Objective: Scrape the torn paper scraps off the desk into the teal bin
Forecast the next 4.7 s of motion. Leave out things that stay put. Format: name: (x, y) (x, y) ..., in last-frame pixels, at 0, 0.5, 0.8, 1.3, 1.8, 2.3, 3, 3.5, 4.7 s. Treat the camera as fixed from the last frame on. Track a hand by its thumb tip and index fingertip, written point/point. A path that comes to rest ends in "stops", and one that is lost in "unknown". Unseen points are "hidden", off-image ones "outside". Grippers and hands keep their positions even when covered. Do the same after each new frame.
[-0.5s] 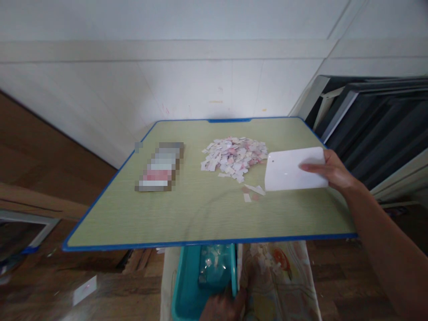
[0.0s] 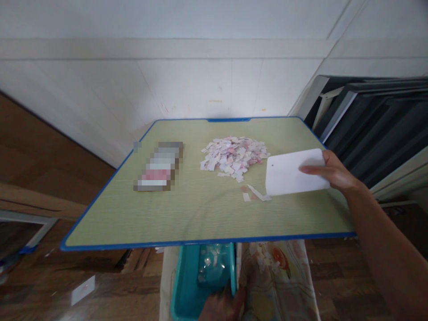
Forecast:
white plastic scraper: (297, 172) (297, 184) (296, 197) (297, 197) (297, 198) (288, 192) (289, 192) (281, 176) (271, 178)
long white paper strip: (259, 193) (266, 208) (270, 227) (269, 228) (268, 229) (267, 228) hidden hidden hidden
pink paper scraps: (249, 193) (249, 193) (249, 193) (249, 193) (249, 193) (249, 193) (249, 193) (249, 193) (240, 199)
left hand: (230, 306)/(243, 292) (232, 309)/(243, 292) (231, 308)/(243, 293) (231, 307)/(243, 292) (232, 314)/(243, 294) (234, 312)/(244, 292) (236, 320)/(243, 295) (236, 318)/(244, 294) (234, 310)/(243, 293)
right hand: (302, 171)/(301, 168) (303, 181)/(298, 178) (308, 193)/(301, 189) (307, 191)/(299, 188) (309, 194)/(301, 191) (300, 192)/(291, 186) (299, 189)/(292, 185) (291, 177)/(286, 171) (279, 179)/(277, 175)

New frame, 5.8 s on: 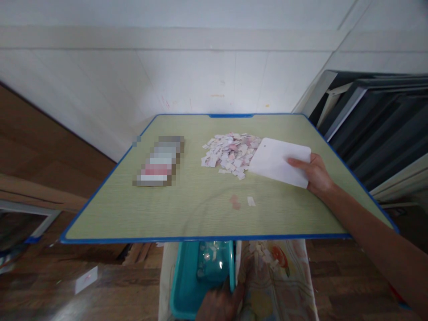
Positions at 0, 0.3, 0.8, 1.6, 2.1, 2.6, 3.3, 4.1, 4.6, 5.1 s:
white plastic scraper: (281, 162) (273, 168) (277, 167) (282, 170) (288, 168) (292, 173) (293, 178) (296, 191) (294, 190) (295, 195)
small white paper scrap: (251, 202) (251, 202) (251, 202) (251, 202) (251, 202) (252, 207) (254, 214) (263, 223) (267, 230) (270, 232)
torn white paper scrap: hidden hidden (242, 179) (248, 190) (250, 185) (254, 197) (256, 205) (257, 207) (260, 220) (262, 227)
left hand: (230, 305)/(242, 288) (230, 303)/(241, 289) (231, 299)/(242, 285) (231, 304)/(242, 286) (237, 314)/(241, 290) outside/(242, 288) outside/(242, 287) outside/(242, 289) outside/(242, 287) outside/(242, 286)
right hand: (289, 160)/(285, 155) (284, 166)/(281, 163) (285, 166)/(283, 162) (288, 169)/(287, 165) (294, 169)/(294, 166) (298, 174)/(297, 168) (300, 181)/(298, 176) (303, 192)/(302, 188) (301, 190)/(298, 185) (304, 194)/(302, 190)

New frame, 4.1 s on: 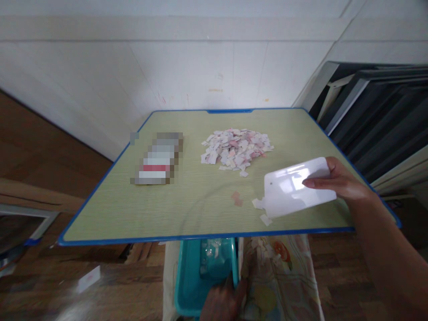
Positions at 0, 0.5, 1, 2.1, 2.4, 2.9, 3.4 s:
white plastic scraper: (298, 186) (296, 186) (298, 190) (286, 163) (281, 163) (287, 179) (282, 178)
small white paper scrap: (265, 219) (270, 226) (273, 228) hidden hidden hidden hidden
torn white paper scrap: (259, 203) (262, 216) (264, 223) (267, 232) stops
small white paper scrap: (243, 174) (243, 174) (243, 174) (243, 174) (243, 174) (252, 204) (252, 207)
right hand: (305, 187)/(304, 183) (304, 185)/(300, 180) (306, 189)/(304, 185) (296, 166)/(291, 161) (292, 166)/(287, 160) (293, 176)/(291, 174) (293, 178)/(287, 174)

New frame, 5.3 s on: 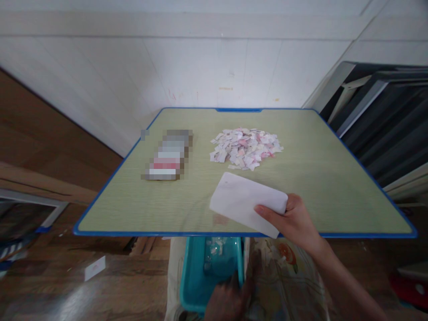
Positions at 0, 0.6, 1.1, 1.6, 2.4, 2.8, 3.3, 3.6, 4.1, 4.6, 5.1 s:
white plastic scraper: (249, 204) (244, 212) (250, 210) (252, 207) (308, 144) (288, 155) (291, 161) (292, 157) (296, 162) (300, 153) (298, 158)
right hand: (259, 210)/(261, 216) (256, 220)/(263, 229) (264, 218)/(262, 219) (265, 215)/(260, 214) (316, 146)/(315, 137) (298, 156)/(295, 152) (301, 157)/(299, 155) (301, 155)/(299, 151) (304, 158)/(302, 156) (309, 153)/(307, 144) (307, 156)/(306, 152)

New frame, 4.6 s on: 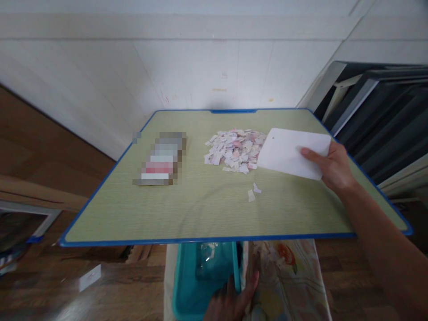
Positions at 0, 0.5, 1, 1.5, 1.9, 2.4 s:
white plastic scraper: (294, 153) (293, 158) (291, 164) (287, 169) (289, 158) (289, 160)
cluster of white paper scraps: (253, 192) (253, 192) (255, 191) (260, 198) (265, 201) (265, 201)
left hand: (232, 297)/(255, 274) (234, 302)/(246, 289) (235, 307)/(248, 286) (240, 313)/(247, 284) (237, 307)/(247, 285) (242, 315)/(248, 283)
right hand: (303, 153)/(301, 144) (301, 156)/(300, 152) (299, 161)/(296, 157) (296, 168)/(293, 164) (300, 158)/(297, 152) (299, 158)/(296, 153)

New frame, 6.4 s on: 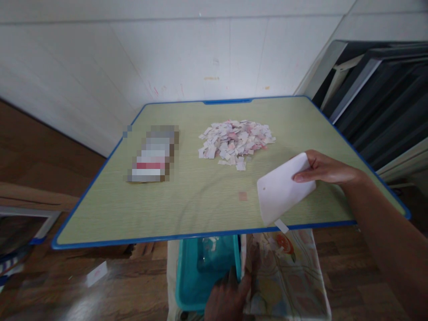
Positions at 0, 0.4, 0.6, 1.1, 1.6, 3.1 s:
white plastic scraper: (285, 188) (288, 202) (291, 208) (303, 175) (240, 203) (247, 198)
small pink paper scrap: (243, 196) (243, 196) (243, 196) (243, 196) (228, 223) hidden
left hand: (254, 318)/(248, 271) (246, 305)/(249, 273) (249, 310)/(248, 275) (246, 303)/(249, 276) (236, 288)/(248, 274) (241, 291)/(249, 272)
right hand: (298, 181)/(290, 179) (301, 190)/(293, 190) (304, 195)/(295, 193) (313, 180)/(309, 170) (253, 203)/(247, 201) (263, 203)/(257, 193)

